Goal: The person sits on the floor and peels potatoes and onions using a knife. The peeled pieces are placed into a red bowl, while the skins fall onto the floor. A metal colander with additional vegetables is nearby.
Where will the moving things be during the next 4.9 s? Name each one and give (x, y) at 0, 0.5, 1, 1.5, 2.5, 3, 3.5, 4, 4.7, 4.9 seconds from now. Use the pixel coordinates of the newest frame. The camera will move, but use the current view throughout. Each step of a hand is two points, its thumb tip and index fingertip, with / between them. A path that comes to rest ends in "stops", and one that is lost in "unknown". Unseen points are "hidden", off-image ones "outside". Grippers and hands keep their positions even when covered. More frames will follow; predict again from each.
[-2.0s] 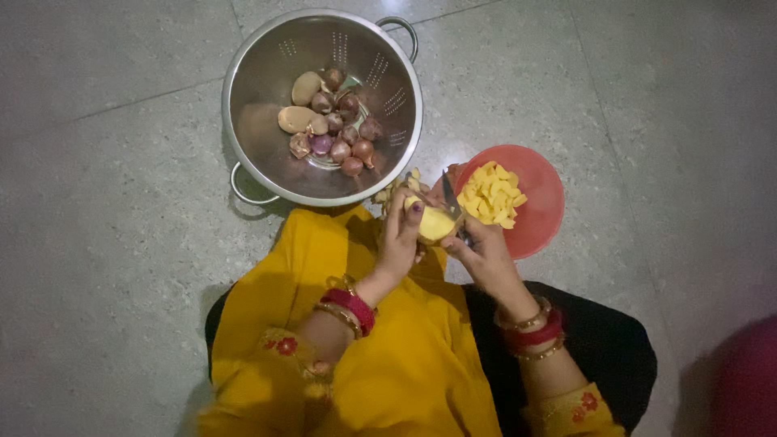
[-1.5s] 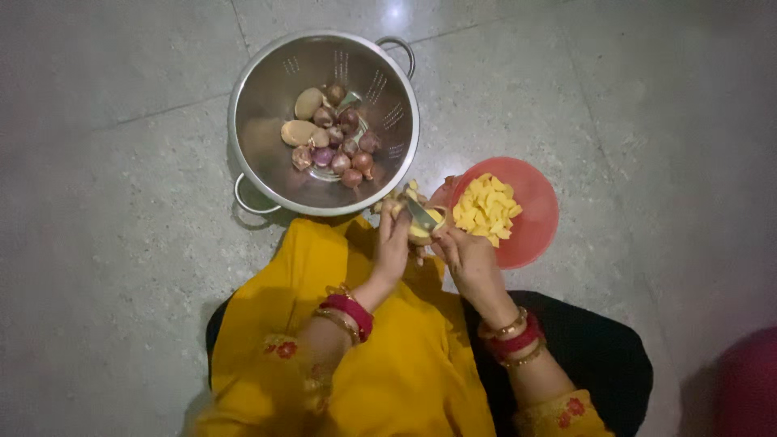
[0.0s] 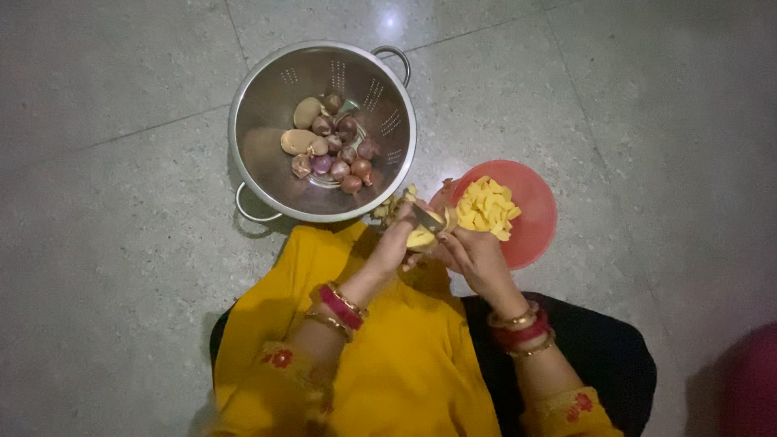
small dark-handled knife: (437, 229) (428, 231) (413, 242) (409, 246) (436, 236) (426, 244) (441, 225) (438, 224) (444, 232) (444, 227)
left hand: (415, 218)/(430, 211) (410, 225)/(424, 210) (408, 218)/(418, 210) (402, 216)/(413, 218) (413, 214)/(425, 213) (416, 219)/(422, 228) (415, 218)/(427, 219) (414, 219)/(424, 222) (411, 210)/(439, 219) (423, 219)/(443, 216)
right hand: (444, 235)/(448, 243) (420, 258)/(430, 245) (419, 254)/(428, 258) (409, 258)/(424, 254) (420, 257)/(428, 240) (421, 254)/(435, 254) (446, 237)/(439, 249) (434, 242)/(440, 241) (452, 239)/(451, 260) (433, 262)/(441, 249)

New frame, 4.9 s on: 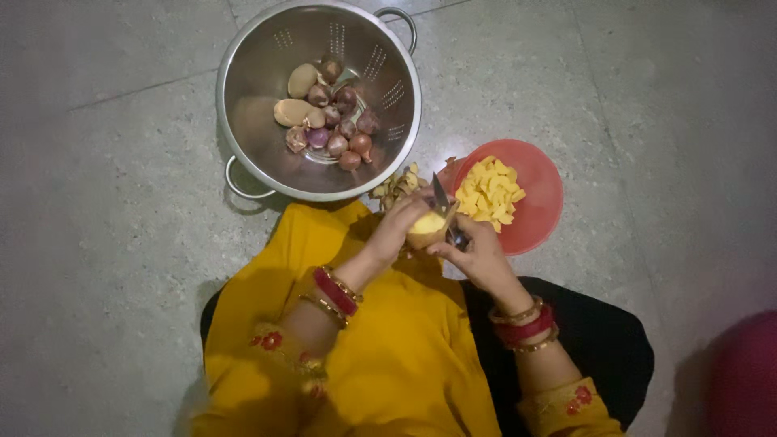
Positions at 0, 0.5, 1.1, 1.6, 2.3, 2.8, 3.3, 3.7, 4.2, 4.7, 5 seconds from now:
partly peeled potato: (426, 228) (418, 222) (419, 211) (418, 215) (418, 214) (417, 215) (421, 220) stops
small dark-handled knife: (446, 209) (434, 211) (432, 212) (435, 214) (427, 219) (432, 209) (437, 213) (438, 212) (427, 217) (426, 215) (418, 221)
left hand: (423, 200)/(445, 197) (416, 200)/(431, 192) (409, 189)/(428, 188) (412, 192)/(420, 189) (414, 193)/(425, 195) (411, 191)/(420, 187) (422, 199)/(423, 203) (425, 205)/(425, 201) (421, 201)/(422, 198) (418, 203)/(422, 196) (416, 193)/(417, 196)
right hand: (433, 245)/(441, 231) (425, 235)/(428, 233) (439, 226)/(435, 247) (431, 237)/(428, 238) (424, 239)/(424, 235) (428, 229)/(435, 239) (414, 245)/(442, 237) (417, 248)/(435, 231) (415, 241)/(435, 230) (411, 239)/(444, 235) (411, 236)/(430, 230)

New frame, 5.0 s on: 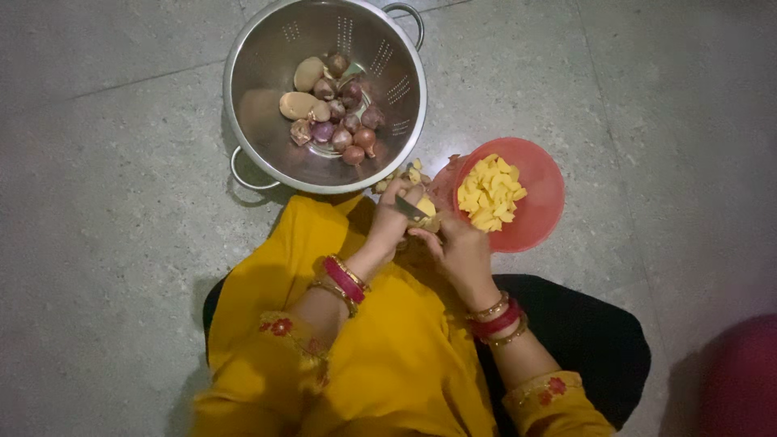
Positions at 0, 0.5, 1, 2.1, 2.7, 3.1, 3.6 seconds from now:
small dark-handled knife: (420, 216) (449, 196) (441, 202) (434, 212) (432, 209) (431, 206) (453, 201)
left hand: (418, 188)/(418, 191) (428, 193)/(435, 200) (424, 194)/(432, 193) (429, 196)/(441, 195) stops
right hand: (413, 231)/(432, 225) (454, 215)/(452, 240) (440, 220)/(436, 227) (426, 227)/(438, 226) (423, 226)/(435, 221) (441, 219)/(439, 223) (435, 225)/(439, 218)

